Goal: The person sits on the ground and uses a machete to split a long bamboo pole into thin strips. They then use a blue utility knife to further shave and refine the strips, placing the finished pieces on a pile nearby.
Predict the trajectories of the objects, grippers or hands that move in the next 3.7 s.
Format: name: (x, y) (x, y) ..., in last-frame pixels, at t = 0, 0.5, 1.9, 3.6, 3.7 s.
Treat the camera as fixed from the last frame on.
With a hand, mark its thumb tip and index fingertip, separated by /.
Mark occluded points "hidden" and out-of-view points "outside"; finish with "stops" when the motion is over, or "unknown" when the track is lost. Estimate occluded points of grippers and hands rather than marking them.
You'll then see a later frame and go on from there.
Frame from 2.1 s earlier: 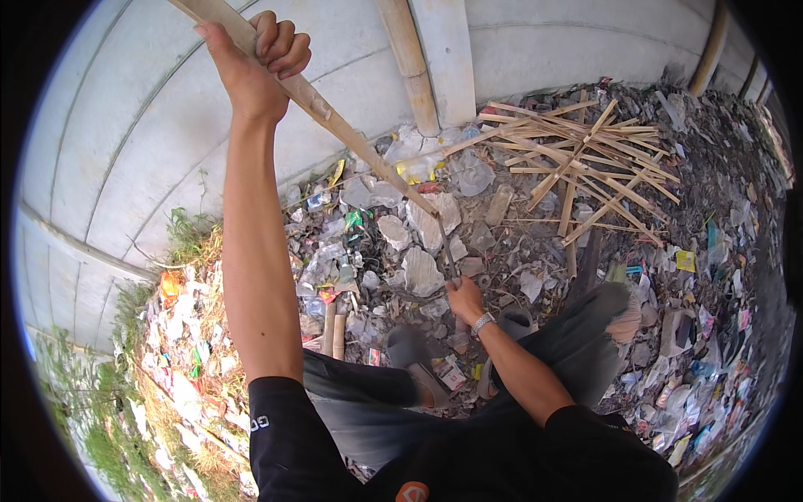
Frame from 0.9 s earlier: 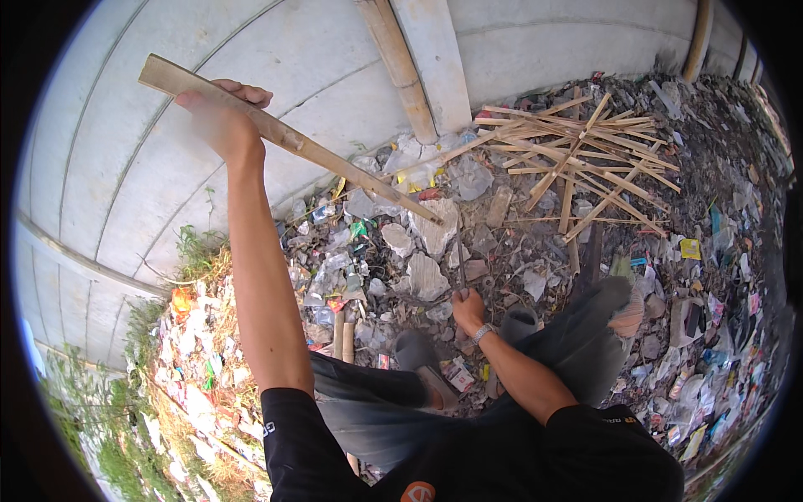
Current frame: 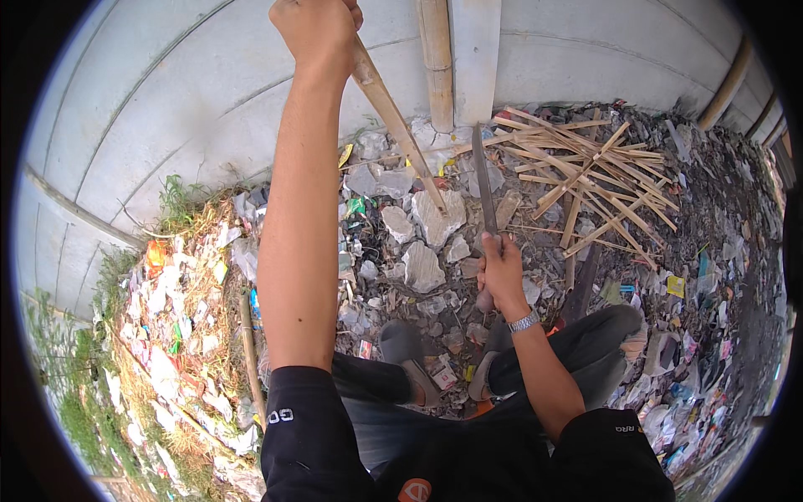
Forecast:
long flat bamboo strip: (374, 88) (381, 91) (386, 95) (392, 89) (372, 94)
machete with wooden handle: (487, 205) (488, 235) (533, 144) (469, 255) (468, 238)
left hand: outside/(325, 1) outside outside outside outside/(321, 3)
right hand: (485, 236)/(483, 242) (482, 249)/(482, 257) (525, 190)/(518, 200) (469, 277)/(477, 282) (464, 265)/(470, 273)

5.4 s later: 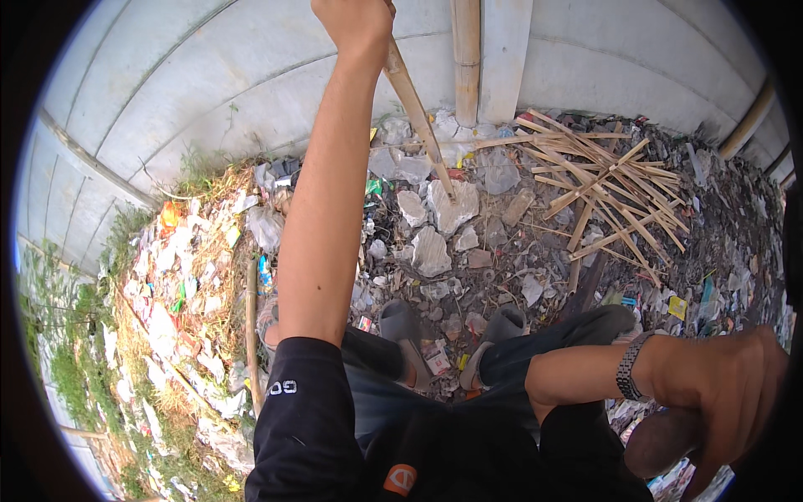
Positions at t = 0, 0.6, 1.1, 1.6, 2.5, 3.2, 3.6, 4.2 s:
long flat bamboo strip: (401, 82) (429, 62) (431, 65) (429, 69) (400, 68) (438, 65) (402, 73) (363, 80)
machete with wooden handle: (671, 437) (497, 186) (485, 157) (490, 210) (659, 116) (605, 137) (535, 132) (489, 217)
left hand: outside outside outside outside outside outside outside outside/(323, 11)

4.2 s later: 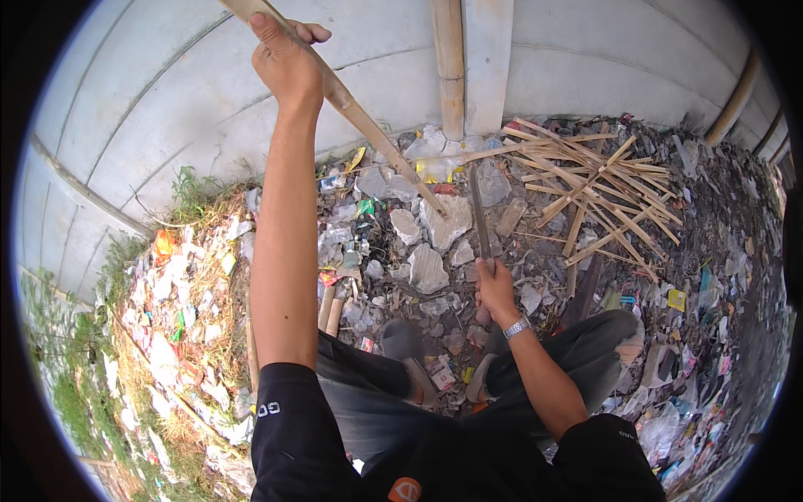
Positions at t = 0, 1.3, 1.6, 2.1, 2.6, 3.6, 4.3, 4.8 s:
long flat bamboo strip: (349, 108) (522, 224) (554, 214) (431, 135) (389, 99) (430, 100) (403, 137) (409, 140)
machete with wooden handle: (482, 232) (589, 184) (572, 185) (518, 195) (529, 197) (470, 180) (546, 145) (478, 223)
left hand: (255, 17)/(304, 37) (329, 278)/(347, 262) (392, 232)/(376, 218) (456, 100)/(443, 85) (378, 60)/(378, 53) outside/(423, 51) (350, 6)/(376, 47) (370, 8)/(390, 45)
right hand: (479, 260)/(480, 272) (543, 215)/(539, 211) (518, 222)/(520, 219) (482, 240)/(495, 234) (498, 232)/(501, 236) (463, 235)/(461, 234) (533, 199)/(521, 183) (480, 254)/(480, 263)

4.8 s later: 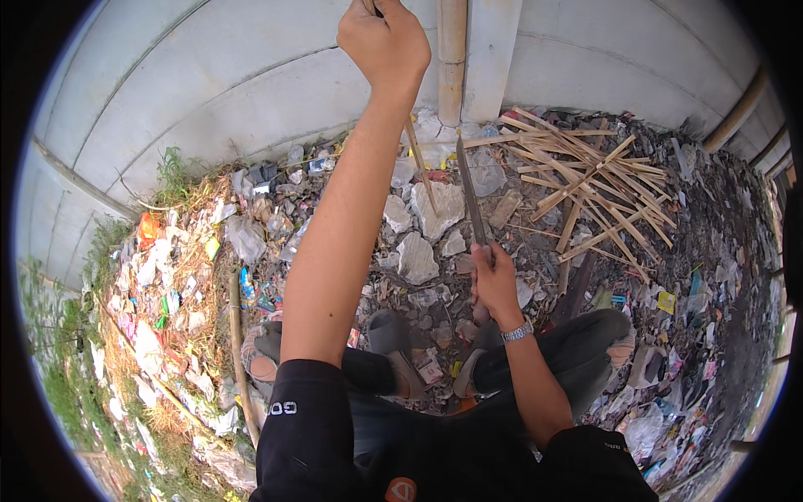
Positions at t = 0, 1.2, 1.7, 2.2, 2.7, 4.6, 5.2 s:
long flat bamboo strip: (409, 125) (419, 108) (368, 122) (335, 129) (374, 135) (365, 171) (362, 162)
machete with wooden handle: (474, 216) (461, 244) (463, 229) (576, 205) (634, 298) hidden hidden
blue utility knife: hidden hidden hidden hidden hidden (530, 215) (513, 212)
left hand: outside/(395, 19) outside/(387, 33) (293, 3)/(325, 54) (202, 66)/(269, 83) (211, 46)/(282, 64) (191, 62)/(217, 67) (197, 115)/(226, 126)
right hand: (476, 249)/(475, 259) (456, 266)/(459, 273) (451, 260)/(457, 261) (561, 233)/(559, 237) (618, 337)/(628, 334) (529, 226)/(534, 222) (511, 225)/(509, 226)

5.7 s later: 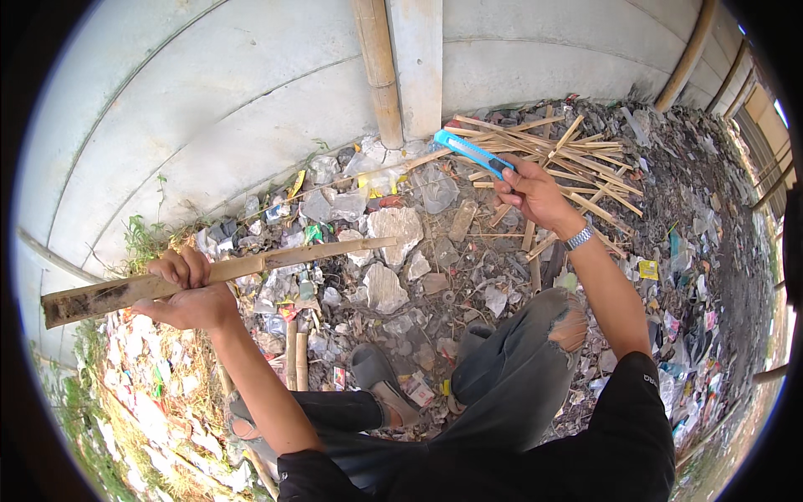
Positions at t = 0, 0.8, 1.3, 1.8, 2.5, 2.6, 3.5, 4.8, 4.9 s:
long flat bamboo strip: (257, 264) (244, 306) (241, 289) (272, 291) (364, 296) (372, 288) (392, 277) (359, 276) (359, 276)
blue utility knife: (479, 156) (437, 204) (431, 231) (410, 241) (469, 201) (477, 192) (425, 217) (402, 307) (403, 307)
left hand: (127, 307)/(171, 281) (147, 355)/(176, 333) (140, 411)/(163, 373) (165, 422)/(191, 387) (226, 411)/(258, 381) (229, 391)/(249, 357) (374, 330)/(388, 342) (345, 308)/(373, 325) (346, 308)/(374, 325)
right hand: (505, 169)/(487, 163) (455, 211)/(455, 213) (448, 240)/(433, 240) (433, 242)/(423, 259) (442, 228)/(455, 229) (451, 221)/(464, 222) (422, 244)/(431, 241) (396, 316)/(404, 302) (394, 315)/(405, 303)

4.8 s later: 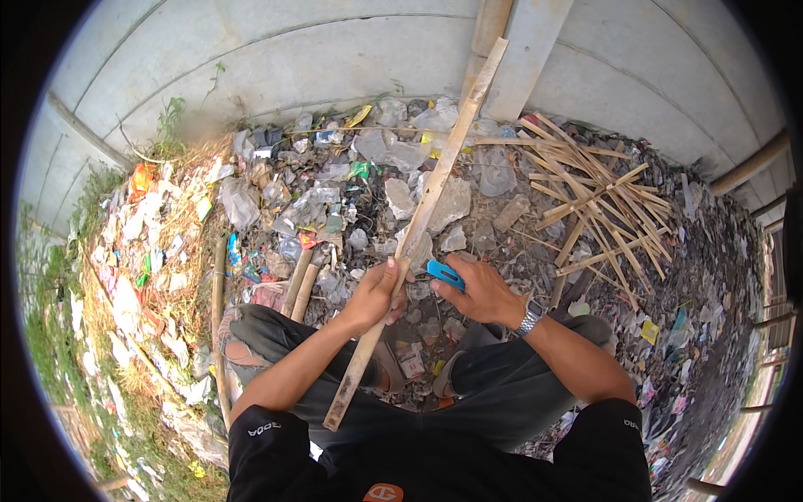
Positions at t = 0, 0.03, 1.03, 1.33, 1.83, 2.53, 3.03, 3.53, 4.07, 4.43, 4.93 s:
long flat bamboo strip: (417, 230) (417, 230) (488, 271) (397, 238) (425, 266) (419, 252) (472, 269) (398, 239) (407, 241) (402, 242) (413, 243)
blue utility knife: (448, 276) (449, 276) (462, 265) (467, 262) (465, 233) (434, 282) (471, 249) (509, 214) (495, 223) (482, 230) (425, 289)
left hand: (392, 257)/(410, 283) (393, 257)/(411, 284) (427, 323)/(424, 345) (387, 264)/(394, 288) (408, 297)/(407, 318) (402, 287)/(403, 308) (413, 322)/(410, 346) (381, 277)/(387, 300) (388, 279)/(392, 302) (385, 278)/(391, 300) (392, 282)/(395, 304)
right hand: (439, 284)/(450, 272) (438, 282)/(450, 273) (570, 181)/(571, 209) (456, 266)/(476, 271) (459, 233)/(477, 250) (424, 289)/(448, 287) (584, 169)/(580, 200) (512, 222)/(503, 206) (500, 239)/(490, 204) (486, 249)/(478, 220) (419, 298)/(435, 290)

